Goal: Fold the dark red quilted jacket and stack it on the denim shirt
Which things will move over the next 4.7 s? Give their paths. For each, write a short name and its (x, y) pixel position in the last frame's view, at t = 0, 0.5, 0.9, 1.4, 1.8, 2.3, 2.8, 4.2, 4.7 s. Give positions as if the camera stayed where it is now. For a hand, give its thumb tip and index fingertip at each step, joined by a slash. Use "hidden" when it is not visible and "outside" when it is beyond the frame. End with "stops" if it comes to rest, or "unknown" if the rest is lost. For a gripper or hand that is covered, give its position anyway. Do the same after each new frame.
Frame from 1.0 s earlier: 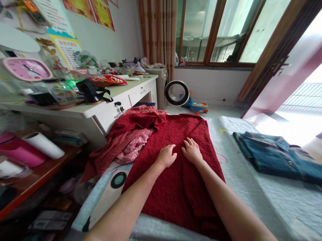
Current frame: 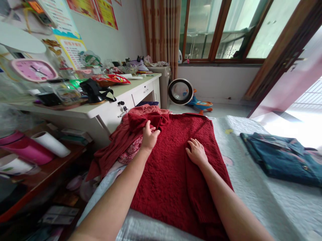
dark red quilted jacket: (175, 157) (181, 156) (179, 158) (177, 162) (179, 164) (186, 166) (196, 163) (201, 163) (202, 162)
left hand: (158, 130)/(151, 121) (181, 166)/(185, 156) (163, 163)/(165, 153) (147, 164)/(149, 156) (145, 170)/(151, 161) (158, 172)/(165, 158) (172, 185)/(182, 171) (181, 182)/(187, 170) (186, 179)/(191, 173)
right hand: (187, 148)/(187, 142) (193, 142)/(195, 134) (189, 146)/(188, 134) (188, 146)/(186, 144) (198, 138)/(199, 130) (228, 125)/(227, 119) (243, 146)/(245, 141) (219, 139)/(216, 138) (217, 153)/(214, 144)

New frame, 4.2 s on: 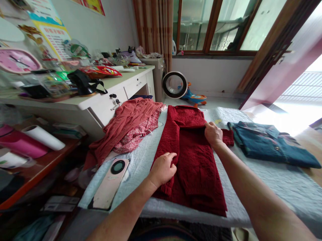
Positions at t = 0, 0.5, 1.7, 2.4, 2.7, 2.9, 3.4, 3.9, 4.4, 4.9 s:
left hand: (172, 165)/(177, 155) (176, 162)/(181, 158) (175, 180)/(176, 163) (179, 183)/(178, 164) (179, 184)/(178, 164) unknown
right hand: (207, 128)/(205, 127) (205, 140)/(203, 132) (182, 172)/(181, 159) (183, 178)/(179, 163) (182, 179)/(179, 165) (182, 171)/(178, 170) (174, 149)/(175, 139) unknown

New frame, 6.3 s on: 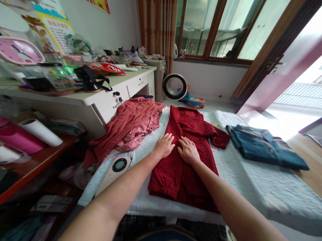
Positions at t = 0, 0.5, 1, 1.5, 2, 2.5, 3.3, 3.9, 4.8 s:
dark red quilted jacket: (185, 149) (185, 149) (185, 147) (187, 147) (187, 146) (187, 144) (187, 142) (187, 141) (185, 140)
left hand: (174, 145)/(174, 137) (175, 143)/(173, 139) (174, 125)/(176, 119) (175, 125)/(176, 120) (175, 126)/(177, 120) (180, 126)/(179, 121) stops
right hand: (178, 147)/(178, 140) (178, 147)/(178, 140) (178, 148)/(178, 140) (220, 131)/(216, 130) (216, 129)/(215, 128) unknown

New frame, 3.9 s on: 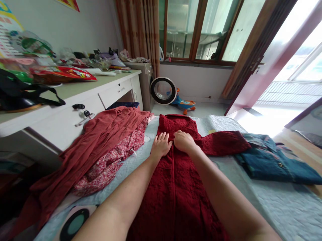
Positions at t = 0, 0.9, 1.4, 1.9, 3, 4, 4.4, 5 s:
dark red quilted jacket: (179, 164) (177, 159) (176, 157) (176, 159) (176, 159) (177, 164) (178, 166) (179, 167)
right hand: (175, 139)/(175, 138) (175, 139)/(175, 135) (176, 139)/(175, 136) (175, 140)/(175, 135) (176, 140)/(175, 136) (178, 139)/(176, 136) (177, 139)/(176, 137) (188, 146)/(189, 139)

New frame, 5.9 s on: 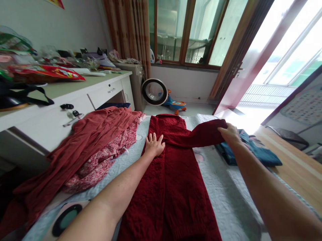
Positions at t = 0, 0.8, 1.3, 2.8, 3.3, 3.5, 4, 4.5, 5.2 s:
dark red quilted jacket: (171, 162) (172, 170) (168, 169) (169, 173) (169, 171) (171, 165) (171, 164) (171, 165) (170, 167)
left hand: (164, 143)/(162, 135) (172, 148)/(173, 141) unknown
right hand: (218, 129)/(218, 127) (208, 158)/(205, 152) (169, 203)/(160, 199) (173, 231)/(168, 229) (182, 178)/(177, 178) (189, 158)/(184, 152) (181, 153)/(178, 146) (183, 148)/(180, 147) (177, 140)/(177, 145)

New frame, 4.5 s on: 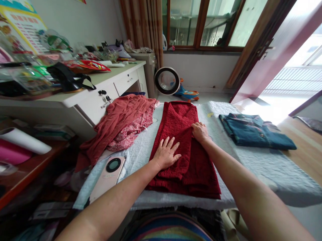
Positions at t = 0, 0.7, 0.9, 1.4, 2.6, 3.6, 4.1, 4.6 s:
dark red quilted jacket: (182, 142) (181, 143) (181, 143) (179, 142) (178, 135) (177, 133) stops
left hand: (181, 156)/(179, 143) (177, 133)/(176, 125) (179, 129)/(177, 121) (178, 130)/(176, 123) (175, 113)/(174, 109) (169, 107)/(163, 102) unknown
right hand: (193, 128)/(191, 128) (188, 122)/(188, 127) (185, 122)/(187, 127) (179, 120)/(177, 116) (174, 124)/(174, 119) unknown

